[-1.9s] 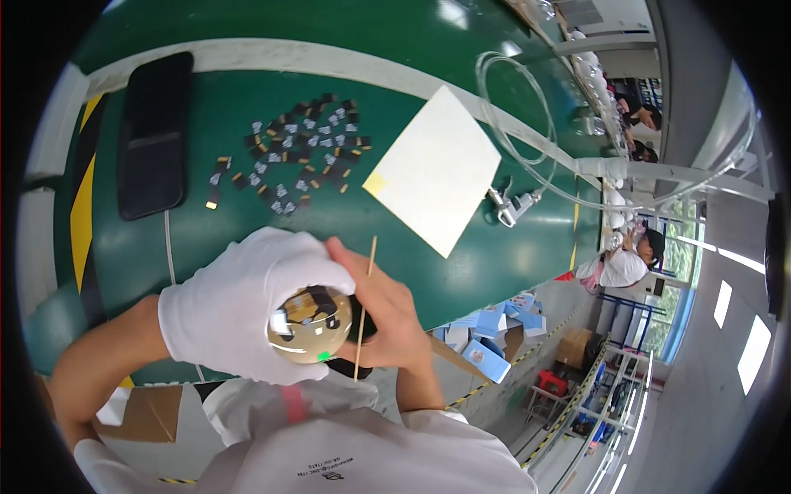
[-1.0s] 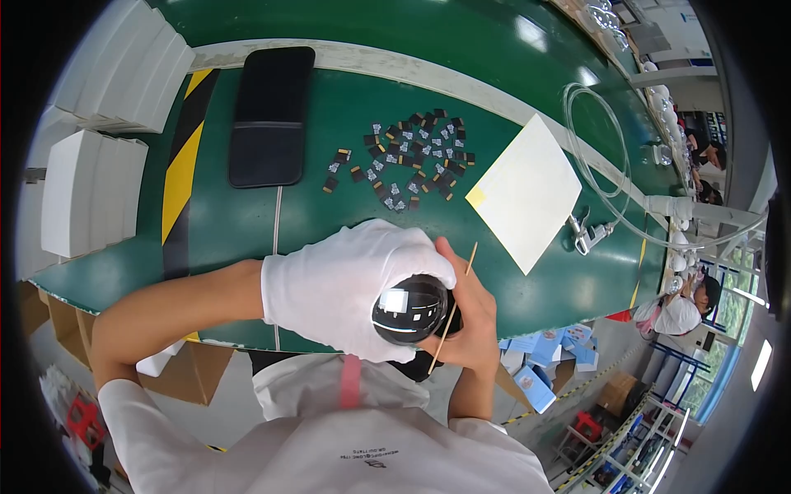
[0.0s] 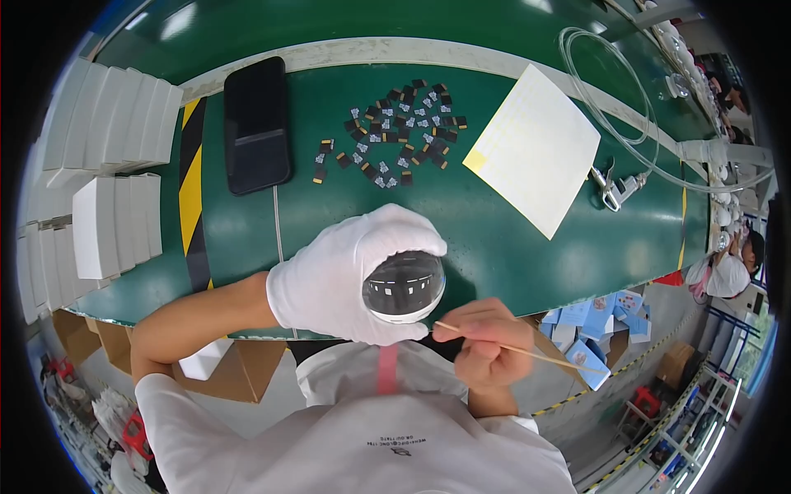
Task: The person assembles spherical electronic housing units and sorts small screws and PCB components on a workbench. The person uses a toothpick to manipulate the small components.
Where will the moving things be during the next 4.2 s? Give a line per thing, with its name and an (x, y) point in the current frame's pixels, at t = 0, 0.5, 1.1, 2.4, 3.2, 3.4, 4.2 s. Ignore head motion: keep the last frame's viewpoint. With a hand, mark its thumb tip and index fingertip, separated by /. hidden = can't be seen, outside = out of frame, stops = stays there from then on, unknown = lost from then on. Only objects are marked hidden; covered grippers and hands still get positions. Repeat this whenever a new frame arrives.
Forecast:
clear-domed spherical housing with dark interior: (403, 287) (408, 288) (406, 284) (415, 284) (418, 274) (421, 270) (408, 285)
thin wooden stick: (513, 348) (506, 359) (524, 391) (478, 325) (490, 225) (499, 236) (610, 51)
left hand: (408, 339)/(437, 251) (412, 336)/(441, 252) (410, 331)/(440, 250) (416, 328)/(442, 250) (421, 303)/(442, 273) (414, 304)/(435, 298) (416, 320)/(441, 273)
right hand: (476, 343)/(470, 316) (459, 349)/(432, 326) (474, 378)/(481, 350) (443, 304)/(443, 301) (480, 197)/(476, 192) (481, 208)/(473, 199) (582, 35)/(603, 34)

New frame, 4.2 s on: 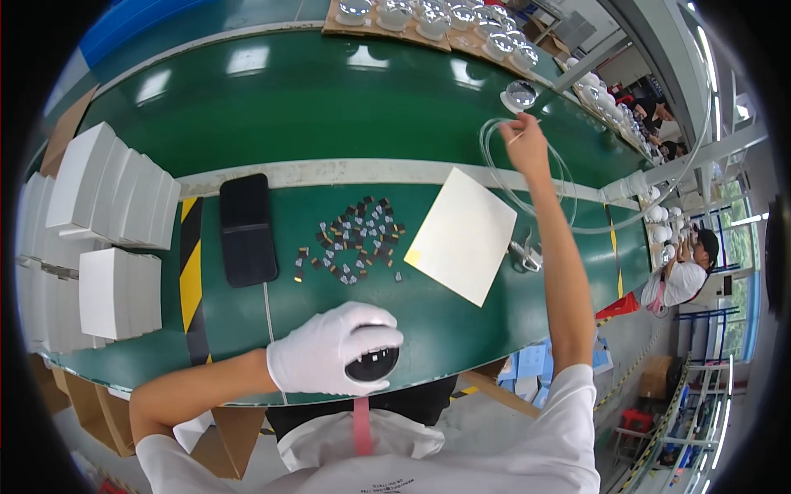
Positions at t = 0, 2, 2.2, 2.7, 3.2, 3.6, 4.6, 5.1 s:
clear-domed spherical housing with white base: (520, 95) (441, 326) (446, 323) (449, 328) (451, 327) (475, 395) (261, 368) (261, 368)
thin wooden stick: (523, 131) (465, 333) (467, 331) (472, 337) (478, 337) (507, 400) (415, 440) (422, 363)
plain white ring: (509, 104) (509, 104) (509, 104) (509, 104) (424, 95) (237, 361) hidden hidden
left hand: (381, 382)/(394, 343) (372, 387)/(369, 318) (372, 390)/(368, 313) (391, 94)/(391, 78) (377, 99)/(372, 93) (255, 297)/(256, 280) (306, 481)/(299, 455) (393, 375)/(339, 311)
right hand: (498, 124)/(517, 116) (412, 357)/(457, 280) (413, 361)/(463, 274) (417, 364)/(467, 280) (422, 364)/(476, 279) (429, 433)/(510, 326) (363, 422)/(429, 353) (380, 377)/(390, 316)

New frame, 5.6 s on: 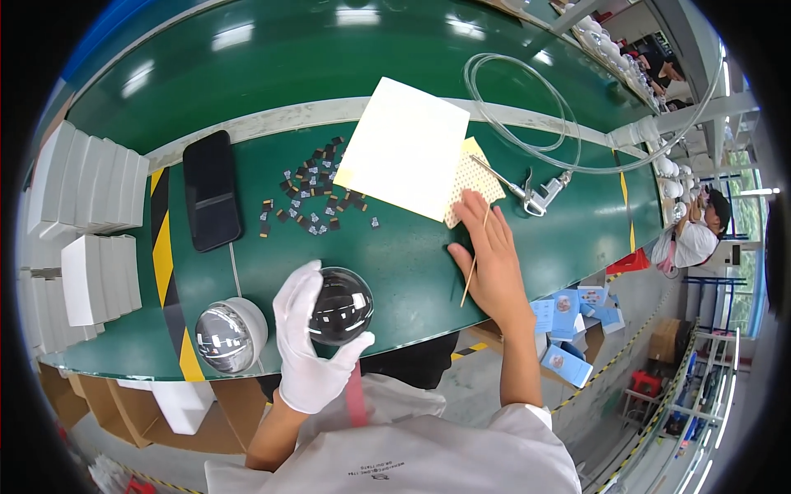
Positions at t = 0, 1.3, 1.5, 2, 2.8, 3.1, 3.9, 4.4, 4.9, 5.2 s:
thin wooden stick: (475, 257) (472, 376) (469, 372) (462, 371) (457, 339) (472, 332) (476, 309) (412, 321) (412, 328) (409, 322)
small yellow sheet of red stickers: (473, 183) (395, 377) (395, 374) (393, 376) (392, 360) (402, 348) (400, 277) stops
left hand: (369, 340)/(316, 272) (392, 381)/(401, 359) (389, 380)/(404, 352) (381, 375)/(398, 368) (362, 342)/(376, 332) (371, 327)/(392, 320) (367, 355)/(303, 336) (390, 317)/(318, 252) (391, 323)/(326, 259) (390, 324)/(329, 259)
right hand: (459, 242)/(464, 204) (429, 371)/(438, 362) (428, 358)/(436, 355) (420, 357)/(427, 357) (418, 338)/(431, 337) (436, 325)/(450, 333) (435, 293)/(462, 306) (367, 311)/(393, 327) (368, 313)/(386, 334) (367, 313)/(379, 327)

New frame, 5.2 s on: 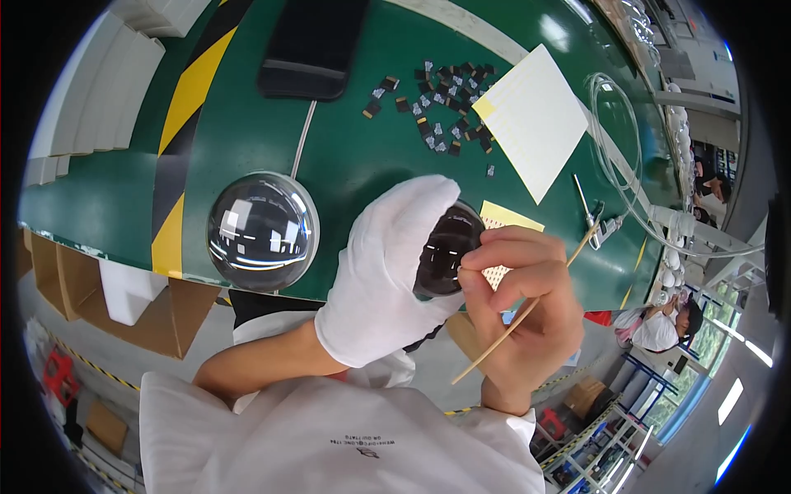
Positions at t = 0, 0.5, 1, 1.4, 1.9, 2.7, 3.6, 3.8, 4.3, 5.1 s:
clear-domed spherical housing with dark interior: (442, 249) (435, 249) (432, 256) (408, 227) (647, 278) (766, 224) hidden (769, 208) (767, 213) hidden
thin wooden stick: (525, 306) (546, 230) (505, 254) hidden hidden hidden hidden hidden hidden (572, 260)
small yellow sheet of red stickers: (507, 238) (507, 238) (504, 254) (565, 264) stops
left hand: (457, 289)/(450, 193) (445, 278)/(440, 195) (438, 236)/(450, 209) (389, 196)/(405, 173) (446, 243)/(444, 200) (426, 239)/(436, 213) (431, 233)/(447, 213) (429, 232)/(443, 213) (427, 245)/(442, 222) (400, 296)/(432, 265)
right hand: (464, 274)/(494, 300) (497, 222)/(511, 223) (514, 254)/(512, 223) (373, 277)/(447, 195) (616, 297)/(658, 251) (765, 207)/(762, 226) (767, 197)/(766, 216) (765, 193)/(766, 215) (766, 236)/(764, 241) (478, 278)/(480, 252)

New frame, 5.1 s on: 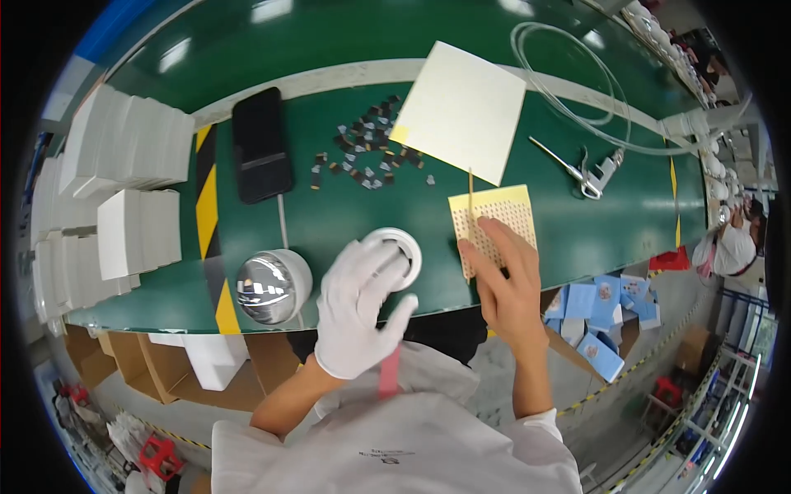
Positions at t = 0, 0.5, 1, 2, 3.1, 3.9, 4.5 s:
clear-domed spherical housing with white base: (273, 287) (279, 280) (208, 291) (367, 269) (403, 267) (397, 261) (398, 261)
large white label sheet: (460, 111) (460, 111) (460, 111) (460, 111) (460, 111) (490, 134) (489, 139)
plain white ring: hidden hidden (287, 277) (637, 198) stops
left hand: (404, 304)/(407, 271) (332, 303)/(262, 248) (212, 302)/(181, 273) (403, 289)/(384, 241) (423, 301)/(415, 233) (423, 318)/(391, 205) (417, 313)/(401, 214)
right hand: (483, 271)/(467, 247) (489, 273)/(486, 240) (309, 309)/(302, 279) (575, 239)/(587, 217) (466, 252)/(461, 242) (498, 238)/(511, 202) (423, 302)/(437, 238)

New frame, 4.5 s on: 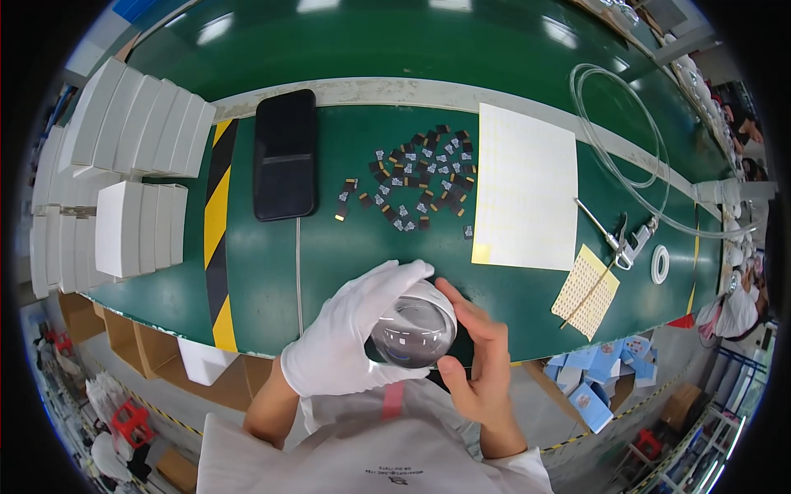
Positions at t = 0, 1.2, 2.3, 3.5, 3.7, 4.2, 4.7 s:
clear-domed spherical housing with white base: (413, 325) (413, 326) (414, 326) (412, 329) (412, 321) (399, 316) (390, 305)
left hand: (423, 368)/(421, 268) (435, 364)/(442, 305) (429, 347)/(438, 302) (434, 347)/(438, 299) (434, 345)/(439, 295) (412, 347)/(429, 328) (412, 332)/(401, 266)
right hand: (431, 359)/(456, 296) (392, 371)/(437, 285) (389, 366)/(445, 333) (445, 368)/(436, 332) (447, 366)/(436, 334) (440, 329)/(440, 298) (382, 341)/(424, 268)

